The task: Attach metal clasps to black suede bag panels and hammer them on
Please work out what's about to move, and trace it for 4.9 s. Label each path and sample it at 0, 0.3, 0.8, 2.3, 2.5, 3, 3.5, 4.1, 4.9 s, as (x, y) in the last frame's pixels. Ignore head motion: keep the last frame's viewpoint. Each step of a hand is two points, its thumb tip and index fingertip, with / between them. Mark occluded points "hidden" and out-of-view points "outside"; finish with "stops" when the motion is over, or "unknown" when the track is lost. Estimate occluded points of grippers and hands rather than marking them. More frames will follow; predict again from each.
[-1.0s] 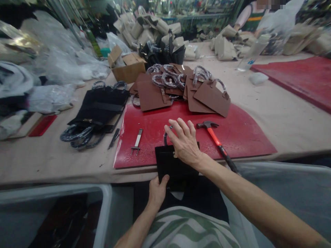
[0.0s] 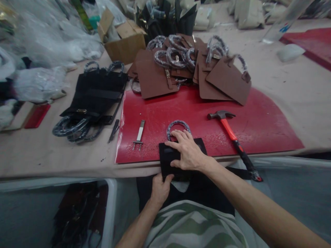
two-pronged metal punch: (140, 135) (140, 135) (140, 135) (150, 147) (149, 151) (154, 152) (152, 157) (154, 153) (163, 148)
left hand: (172, 174)/(172, 174) (169, 168)/(169, 169) (167, 164)/(167, 169) (159, 149)/(158, 146) (159, 152)/(158, 149) (164, 152)/(162, 150) (162, 155)/(163, 152) (164, 152)/(165, 150) (168, 151)/(169, 147)
right hand: (172, 164)/(166, 143) (170, 165)/(166, 143) (169, 163)/(164, 141) (169, 164)/(164, 142) (169, 163)/(164, 141) (169, 164)/(164, 142) (169, 162)/(166, 141) (169, 163)/(168, 143) (234, 141)/(237, 140)

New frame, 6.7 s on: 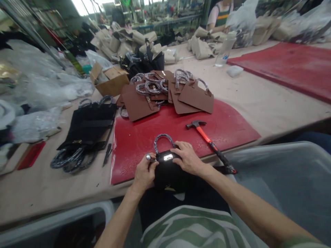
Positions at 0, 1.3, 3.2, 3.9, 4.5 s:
two-pronged metal punch: (151, 158) (132, 143) stops
flat dark metal chisel: (108, 153) (108, 153) (101, 146) (157, 156) (159, 159)
left hand: (155, 161)/(156, 158) (155, 157)/(154, 162) (108, 149)/(103, 150) (164, 158)/(161, 155) (164, 159)/(164, 156)
right hand: (174, 159)/(170, 151) (182, 149)/(183, 151) (173, 155)/(173, 143) stops

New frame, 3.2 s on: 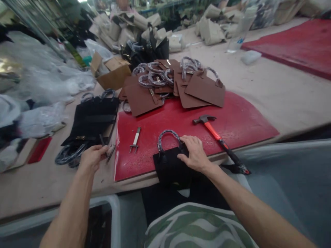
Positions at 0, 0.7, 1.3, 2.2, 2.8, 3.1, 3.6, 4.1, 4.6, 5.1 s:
claw hammer with orange and black handle: (219, 139) (219, 139) (219, 139) (219, 139) (218, 140) (220, 144) (225, 141) (220, 158) (212, 141) (210, 139)
flat dark metal chisel: (103, 143) (161, 155) (162, 157) (164, 156) (165, 154) (167, 155) (168, 154) (171, 153) (170, 153) (155, 155)
left hand: (110, 145)/(105, 146) (169, 156)/(166, 153) (169, 157)/(169, 154) (170, 157)/(170, 154) (171, 156)/(172, 154) (171, 157)/(172, 154) (172, 157)/(174, 154) (172, 157)/(173, 154) (172, 157)/(173, 154) (162, 155)/(161, 151)
right hand: (179, 153)/(178, 140) (179, 154)/(178, 140) (179, 154)/(179, 140) (179, 154)/(179, 140) (215, 143)/(216, 140) (213, 145)/(216, 144) (220, 148)/(226, 159) (217, 168)/(224, 177) (208, 142)/(206, 140) (180, 159)/(176, 149)

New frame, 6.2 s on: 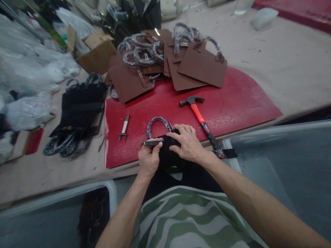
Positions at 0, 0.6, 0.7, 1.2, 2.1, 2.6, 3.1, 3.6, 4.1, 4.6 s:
claw hammer with orange and black handle: (203, 123) (203, 123) (203, 123) (203, 123) (203, 123) (203, 123) (203, 123) (204, 123) (215, 106) (268, 117)
flat dark metal chisel: (152, 143) (155, 146) (155, 145) (135, 148) (152, 144) (153, 139) (158, 139) (160, 139) (162, 139) (163, 139)
left hand: (160, 144)/(159, 140) (161, 145)/(161, 142) (161, 145)/(161, 142) (144, 144)/(139, 146) (158, 144)/(156, 142) (159, 141)/(159, 140) (162, 141)/(162, 139) (164, 142)/(165, 139) stops
right hand: (171, 146)/(167, 135) (171, 146)/(167, 134) (171, 146)/(167, 134) (171, 146)/(167, 134) (171, 146)/(167, 134) (171, 146)/(167, 134) (172, 146)/(167, 134) (206, 131)/(206, 126) (206, 113)/(207, 124) (224, 148)/(228, 158)

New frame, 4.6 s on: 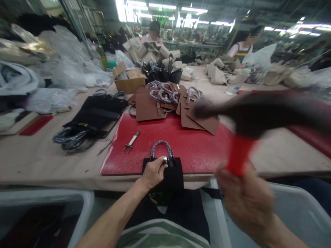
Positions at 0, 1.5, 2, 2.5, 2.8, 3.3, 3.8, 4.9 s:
black suede bag panel with handle: (165, 177) (161, 174) (159, 172) (159, 175) (159, 175) (161, 174) (164, 176) (164, 176)
claw hammer with orange and black handle: (238, 162) (197, 148) (197, 148) (197, 148) (197, 148) (197, 148) (196, 147) (240, 164)
flat dark metal chisel: (165, 160) (96, 144) (94, 148) (92, 152) stops
thin metal rod punch: (105, 148) (105, 148) (107, 142) (112, 144) (153, 158) (157, 158) (158, 159) (162, 161)
left hand: (164, 164)/(167, 161) (102, 146)/(100, 147) (107, 143)/(106, 144) (116, 138)/(112, 140) (153, 155)/(151, 152) (157, 158)/(158, 158) (160, 161)/(163, 161) (161, 163)/(164, 161)
right hand: (213, 170)/(215, 180) (165, 169)/(166, 155) (167, 165)/(166, 154) (165, 174)/(165, 155) (165, 174)/(165, 155) (165, 174)/(165, 155) (191, 154)/(191, 147) (209, 176)/(209, 184)

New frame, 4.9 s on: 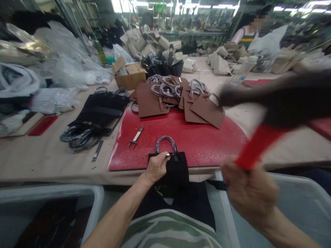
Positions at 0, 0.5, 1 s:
claw hammer with orange and black handle: (248, 157) (206, 154) (204, 147)
right hand: (216, 170)/(216, 177) (204, 156)/(204, 156) (181, 160)/(179, 157)

